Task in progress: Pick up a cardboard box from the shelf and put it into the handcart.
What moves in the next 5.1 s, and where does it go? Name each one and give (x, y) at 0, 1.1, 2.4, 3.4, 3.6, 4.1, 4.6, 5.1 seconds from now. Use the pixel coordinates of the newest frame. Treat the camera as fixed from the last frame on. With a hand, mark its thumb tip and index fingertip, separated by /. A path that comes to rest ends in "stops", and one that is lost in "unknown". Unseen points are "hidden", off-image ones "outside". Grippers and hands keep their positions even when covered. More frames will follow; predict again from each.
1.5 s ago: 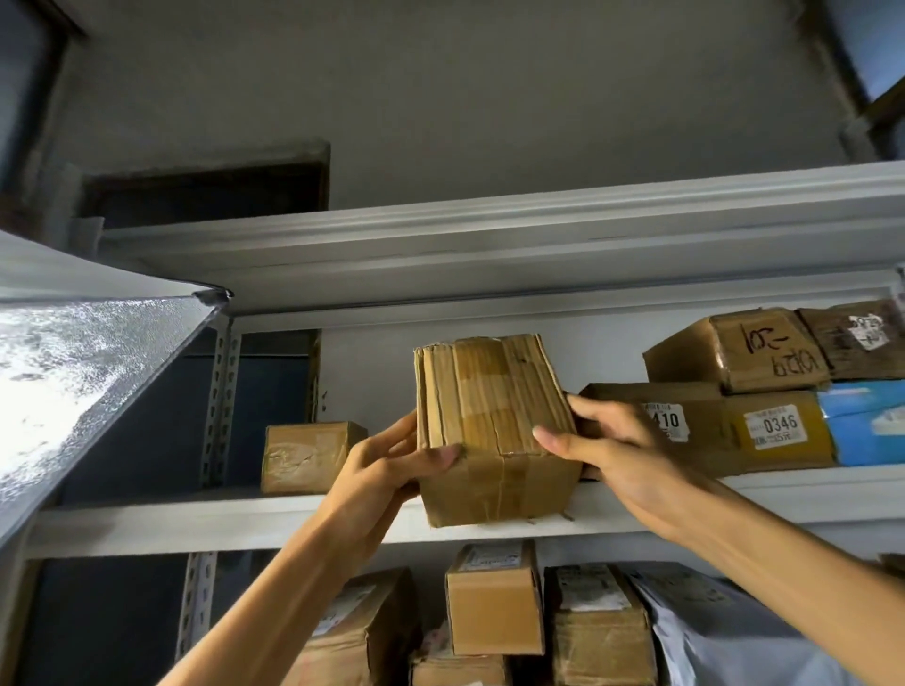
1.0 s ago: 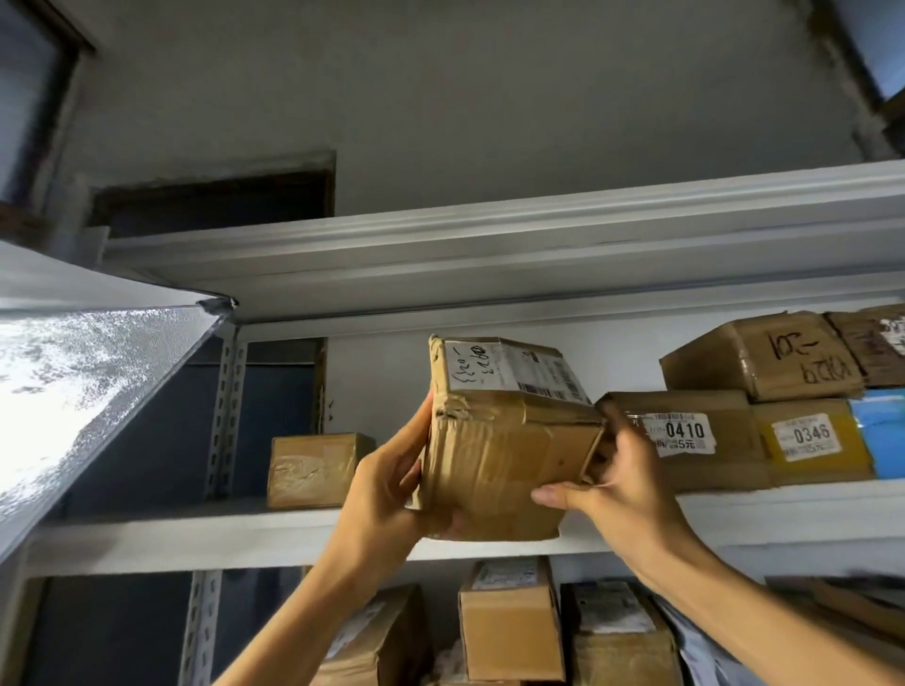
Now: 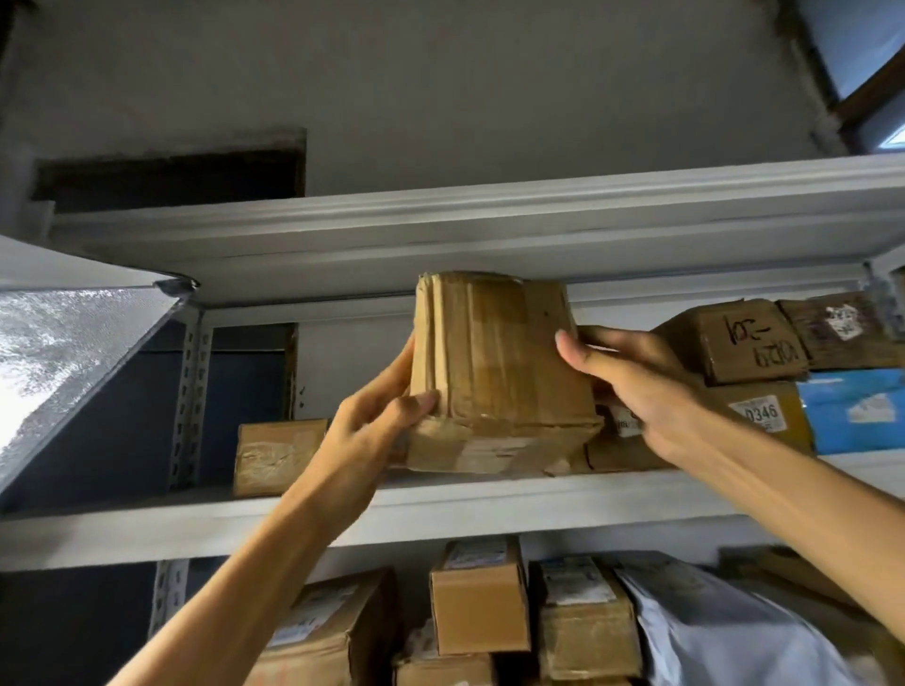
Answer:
tape-wrapped cardboard box: (499, 373) (423, 412) (372, 427) stops
cardboard box labeled 0410: (622, 436) (622, 436) (622, 436) (758, 424) (763, 426) (761, 446) (776, 447) (827, 446)
left hand: (440, 397)/(432, 340) (372, 423)/(373, 401) (487, 433)/(459, 407) (651, 427)/(582, 379) (625, 435)/(576, 381) (610, 452)/(572, 389) (645, 438)/(577, 405) (675, 526)/(618, 415)
right hand: (552, 341)/(558, 342) (453, 406)/(461, 393) (488, 464)/(512, 417) (678, 460)/(687, 368) (673, 464)/(685, 368) (682, 381)/(696, 397) (717, 456)/(684, 397) (727, 508)/(692, 396)

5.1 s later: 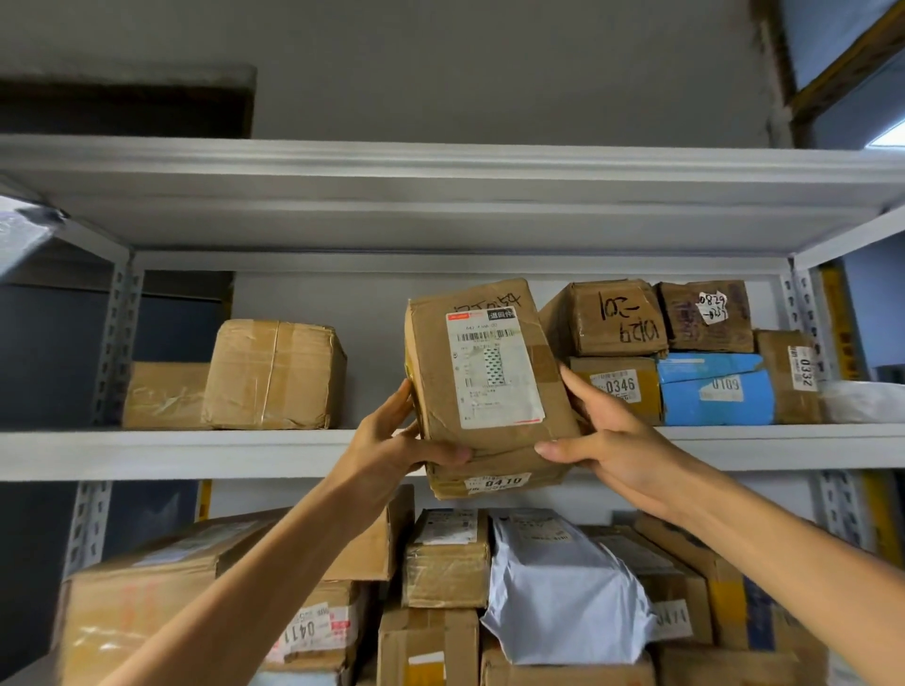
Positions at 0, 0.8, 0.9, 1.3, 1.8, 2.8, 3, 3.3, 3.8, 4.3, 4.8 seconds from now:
cardboard box labeled 0410: (488, 388) (471, 338) (470, 336) (491, 331) (444, 355) (444, 377) (424, 382) (410, 384) (406, 386) (385, 386) (385, 386)
left hand: (466, 467)/(458, 373) (442, 463)/(387, 335) (442, 459)/(396, 340) (456, 402)/(404, 307) (377, 369)/(392, 390) (409, 401)/(379, 354) (386, 410)/(364, 364) (376, 393)/(358, 366) (370, 392)/(358, 363) (489, 384)/(472, 339) (563, 386)/(536, 342)
right hand: (538, 460)/(536, 361) (510, 405)/(522, 335) (510, 383)/(515, 331) (527, 374)/(528, 342) (492, 384)/(500, 323) (468, 402)/(491, 354) (440, 406)/(474, 359) (422, 405)/(454, 366) (441, 409)/(462, 351) (614, 426)/(619, 382) (677, 364)/(697, 322)

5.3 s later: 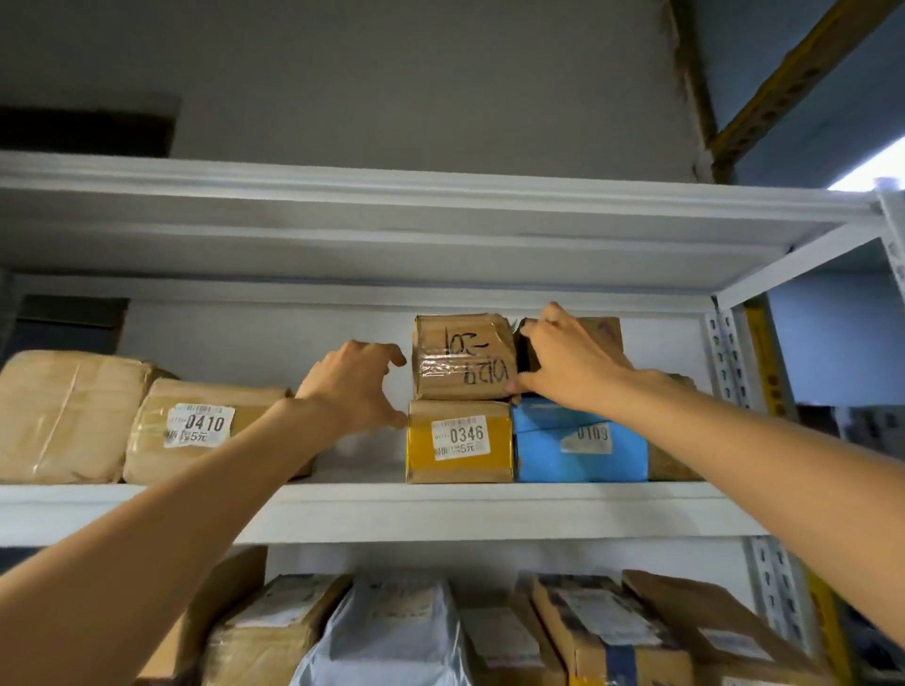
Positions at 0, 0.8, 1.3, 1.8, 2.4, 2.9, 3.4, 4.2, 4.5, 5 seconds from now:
cardboard box marked 1029-201: (464, 356) (460, 351) (461, 342) (447, 301) (456, 301) (519, 310) outside hidden hidden hidden
left hand: (414, 419)/(404, 351) (427, 378)/(419, 333) (424, 366)/(426, 323) (400, 317)/(374, 311) (407, 393)/(400, 286) (452, 424)/(444, 299) outside unknown
right hand: (499, 383)/(514, 348) (472, 368)/(507, 330) (471, 372)/(485, 332) (446, 285)/(497, 299) (466, 364)/(480, 311) (527, 390)/(531, 317) outside unknown

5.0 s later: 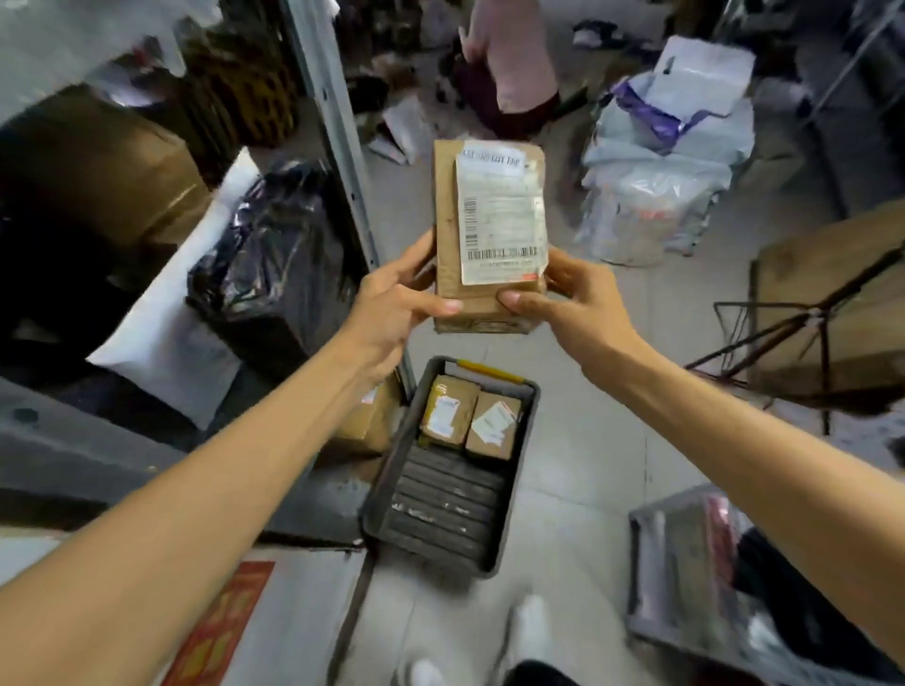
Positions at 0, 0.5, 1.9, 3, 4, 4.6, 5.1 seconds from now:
cardboard box marked 1029-201: (489, 235) (469, 381) (422, 456) (424, 466) (424, 466) hidden hidden
left hand: (453, 314)/(443, 232) (452, 424)/(443, 385) (414, 479)/(413, 457) (470, 268)/(467, 261) outside unknown
right hand: (507, 300)/(505, 255) (478, 419)/(487, 379) (423, 480)/(436, 465) (515, 280)/(517, 267) (250, 444)/(228, 382) unknown

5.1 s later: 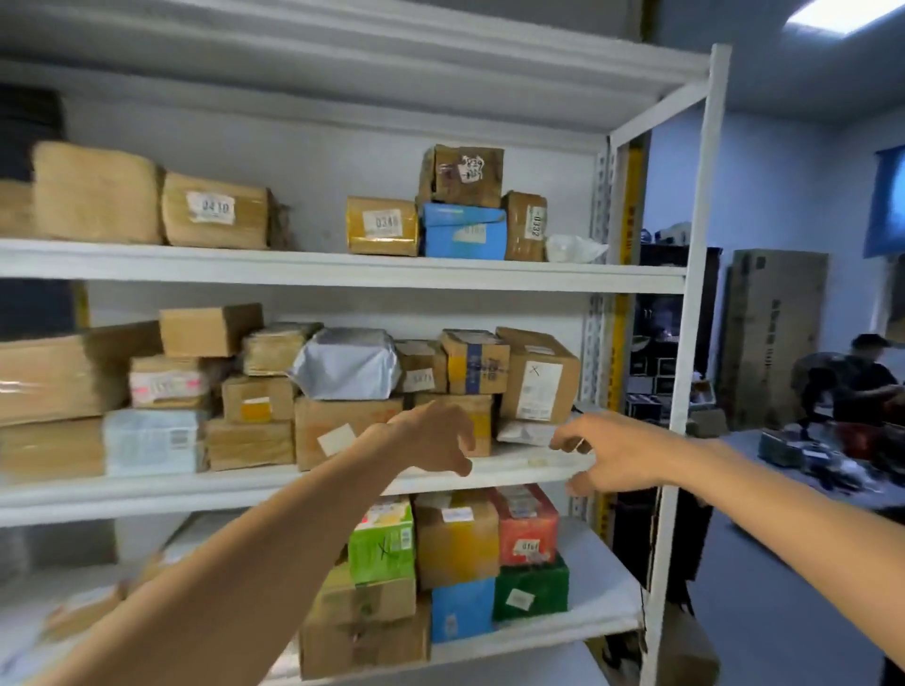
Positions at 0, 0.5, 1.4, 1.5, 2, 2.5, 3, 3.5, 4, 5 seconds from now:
yellow-taped box labeled 0346: (382, 226) (382, 226) (379, 225) (377, 225) (359, 204) (354, 190) (363, 206) (343, 196) (349, 197) (306, 223)
left hand: (469, 465)/(473, 447) (375, 382)/(378, 364) (367, 247)/(350, 217) (366, 251)/(353, 218) (341, 200)/(326, 204) (338, 232)/(326, 189) (337, 243)/(322, 182) (305, 189)/(321, 206) (315, 200)/(318, 180) (287, 231)/(275, 193)
right hand: (558, 485)/(542, 437) (452, 389)/(451, 363) (394, 232)/(409, 218) (391, 234)/(407, 218) (370, 212)/(399, 191) (365, 241)/(390, 183) (383, 238)/(399, 203) (382, 183)/(375, 176) (366, 202)/(375, 183) (336, 236)/(357, 207)

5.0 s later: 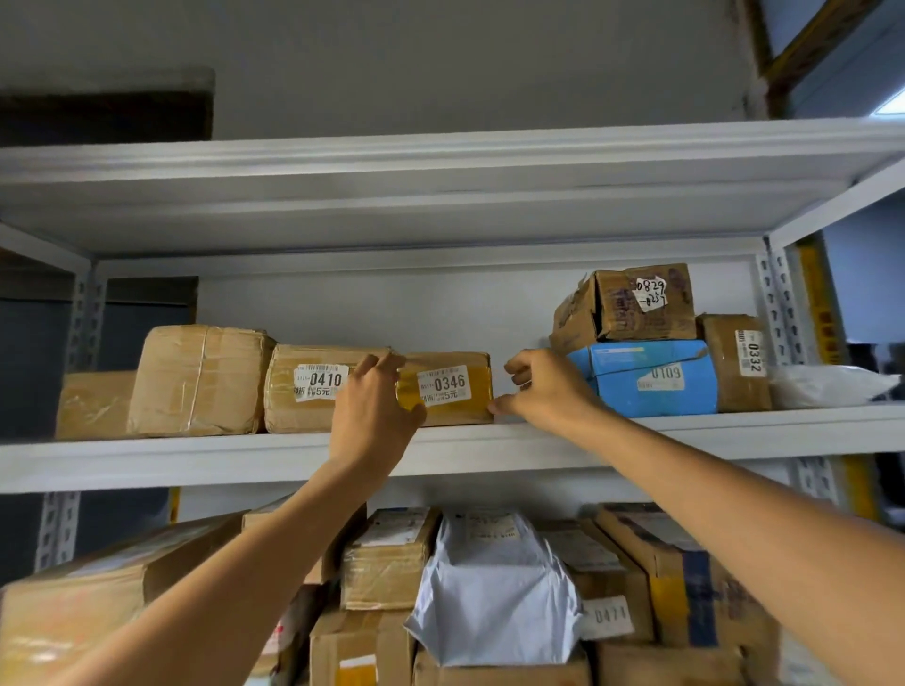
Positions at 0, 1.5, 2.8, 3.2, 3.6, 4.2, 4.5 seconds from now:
dark cardboard box marked 0829: (629, 306) (650, 302) (655, 309) (660, 309) (707, 267) hidden hidden
left hand: (421, 404)/(406, 356) (654, 301)/(632, 297) (621, 327)/(609, 310) (629, 335)/(612, 315) (686, 321)/(657, 293) unknown
right hand: (484, 403)/(504, 359) (664, 291)/(681, 288) (691, 342)/(682, 303) (699, 338)/(681, 300) (752, 303)/(740, 241) unknown

